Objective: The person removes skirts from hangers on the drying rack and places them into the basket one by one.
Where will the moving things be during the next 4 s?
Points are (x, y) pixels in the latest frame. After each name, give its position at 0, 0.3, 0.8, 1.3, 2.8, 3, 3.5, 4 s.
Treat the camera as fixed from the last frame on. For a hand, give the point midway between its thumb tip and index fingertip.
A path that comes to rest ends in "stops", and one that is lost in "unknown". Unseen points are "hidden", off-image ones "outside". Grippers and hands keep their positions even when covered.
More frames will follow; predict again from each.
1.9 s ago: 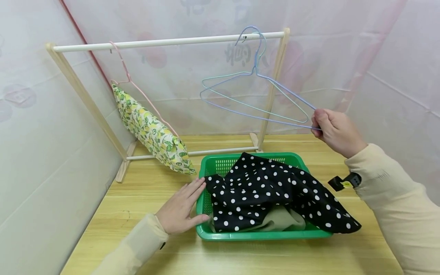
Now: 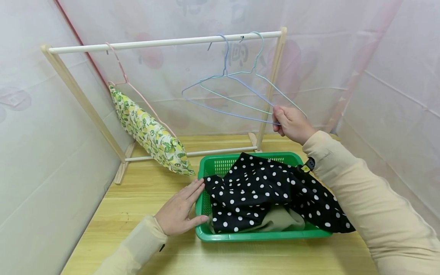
right hand: (278, 115) (275, 117) (285, 107) (272, 105) (181, 131) (175, 133) (169, 138) (173, 138)

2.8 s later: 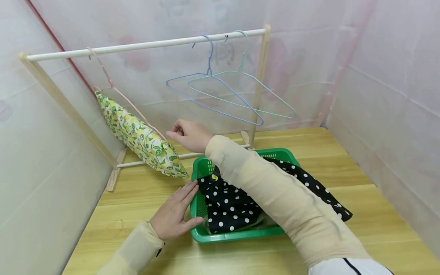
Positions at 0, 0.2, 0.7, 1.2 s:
right hand: (171, 134) (165, 136) (159, 141) (163, 142)

